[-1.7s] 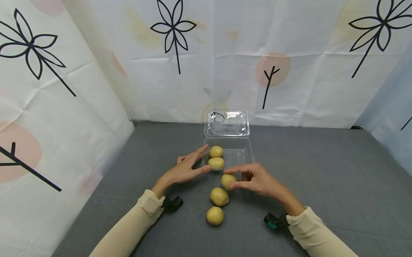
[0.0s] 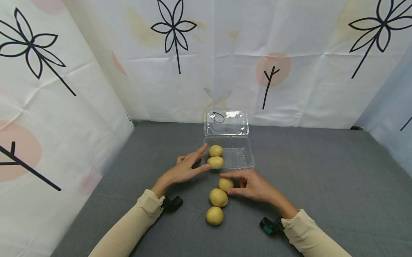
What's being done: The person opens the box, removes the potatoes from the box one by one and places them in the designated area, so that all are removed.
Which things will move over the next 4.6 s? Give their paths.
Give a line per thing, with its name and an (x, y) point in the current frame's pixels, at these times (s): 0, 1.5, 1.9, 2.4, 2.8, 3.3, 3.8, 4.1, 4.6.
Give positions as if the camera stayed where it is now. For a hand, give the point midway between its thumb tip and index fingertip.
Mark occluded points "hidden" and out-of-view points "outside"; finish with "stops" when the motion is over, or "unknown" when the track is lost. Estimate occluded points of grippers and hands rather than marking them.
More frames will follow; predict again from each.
right hand: (223, 186) (223, 184) (226, 178) (233, 168) (235, 165) (235, 159) (229, 158) (225, 158) (219, 161)

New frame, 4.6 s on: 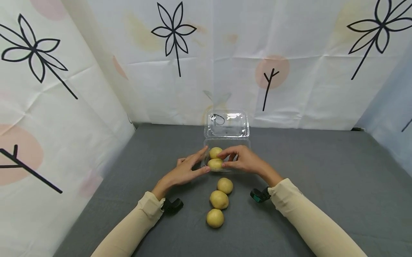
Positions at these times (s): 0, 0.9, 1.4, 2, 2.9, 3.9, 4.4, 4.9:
large oval yellow potato: (216, 164) (216, 164) (216, 165) (216, 164) (217, 163) (222, 162) (225, 161) (230, 162)
right hand: (219, 162) (215, 164) (216, 164) (216, 164) (218, 163) (222, 161) (226, 161) (233, 162)

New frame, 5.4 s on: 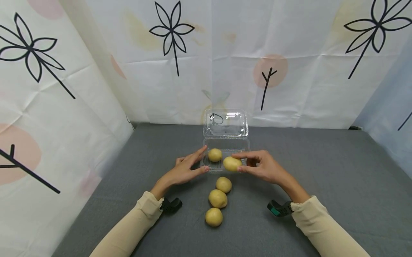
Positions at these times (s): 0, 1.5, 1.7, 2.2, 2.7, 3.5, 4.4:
large oval yellow potato: (232, 164) (234, 183) (235, 189) (236, 201) (236, 206) stops
right hand: (235, 165) (237, 183) (237, 187) (238, 200) (238, 204) stops

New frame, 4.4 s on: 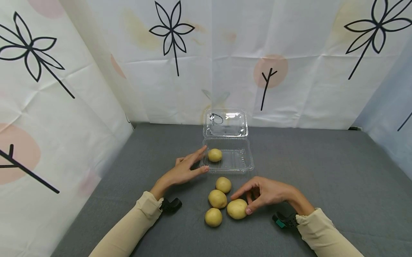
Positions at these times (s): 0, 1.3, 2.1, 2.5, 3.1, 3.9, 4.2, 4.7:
right hand: (238, 207) (237, 174) (231, 158) (226, 156) (222, 153) (217, 153) (215, 155) (213, 156)

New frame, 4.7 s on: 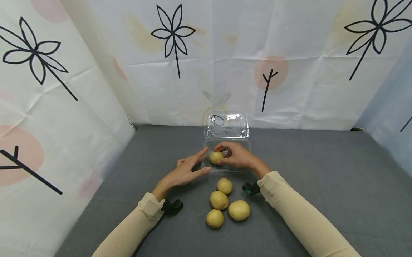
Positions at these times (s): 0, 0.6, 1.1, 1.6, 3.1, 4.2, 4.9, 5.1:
round yellow potato: (216, 158) (217, 159) (217, 159) (216, 158) (226, 160) (234, 170) (240, 186) (240, 191)
right hand: (214, 157) (214, 158) (214, 159) (214, 158) (224, 161) (234, 170) (239, 185) (240, 190)

